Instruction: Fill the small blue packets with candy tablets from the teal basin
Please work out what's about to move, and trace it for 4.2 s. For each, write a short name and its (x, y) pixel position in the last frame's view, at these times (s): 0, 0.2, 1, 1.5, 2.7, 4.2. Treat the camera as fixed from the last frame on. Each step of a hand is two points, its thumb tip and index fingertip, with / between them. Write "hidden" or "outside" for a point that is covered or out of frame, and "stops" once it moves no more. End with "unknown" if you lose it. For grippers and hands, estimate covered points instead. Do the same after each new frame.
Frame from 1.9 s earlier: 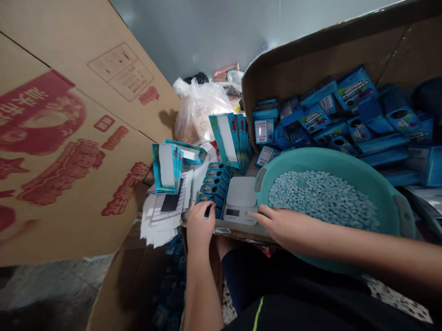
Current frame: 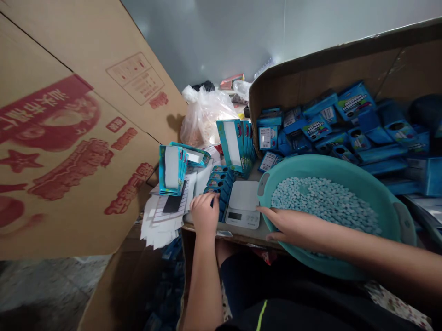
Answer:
left hand: (217, 196)/(218, 196) (223, 198)/(221, 193) (288, 235)/(286, 229) (224, 185)/(226, 188) (280, 218)/(276, 205) (231, 176)/(224, 176)

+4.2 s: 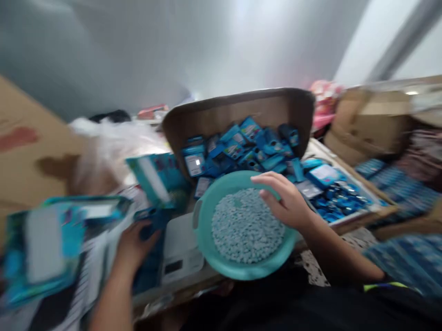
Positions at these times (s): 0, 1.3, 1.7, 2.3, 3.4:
right hand: (258, 191)/(246, 181) (333, 204)/(323, 197) (284, 214)/(278, 210) (220, 266)/(211, 270) (226, 273)/(217, 285)

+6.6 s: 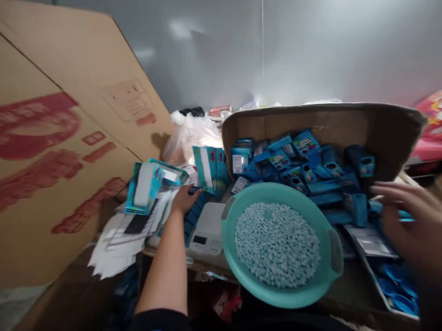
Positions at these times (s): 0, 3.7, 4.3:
stack of teal cardboard display trays: (144, 187) (145, 198) (163, 208)
left hand: (201, 189)/(195, 186) (156, 208)/(153, 208) (179, 209)/(183, 210)

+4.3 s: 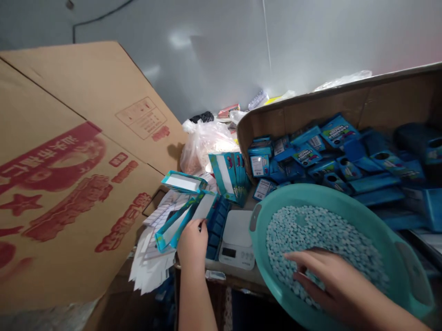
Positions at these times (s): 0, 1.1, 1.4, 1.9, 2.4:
small blue candy packet: hidden hidden hidden (246, 182) (273, 215)
left hand: (203, 220)/(207, 220) (279, 180)/(278, 186) (272, 180)/(272, 189) (230, 185)/(236, 190) (253, 204)/(267, 208)
right hand: (298, 269)/(281, 261) (321, 293)/(308, 269) (317, 276)/(310, 274) (327, 306)/(308, 269) (334, 307)/(312, 276)

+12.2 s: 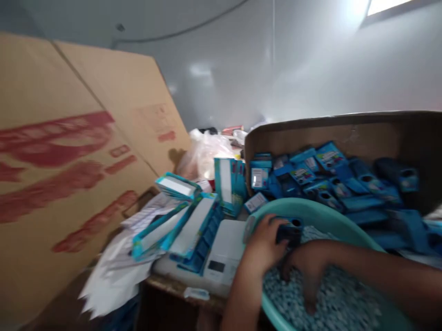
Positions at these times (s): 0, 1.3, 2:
small blue candy packet: (289, 234) (274, 218) (276, 221)
left hand: (287, 241)/(288, 220) (280, 225)/(275, 216) (281, 227)/(277, 220)

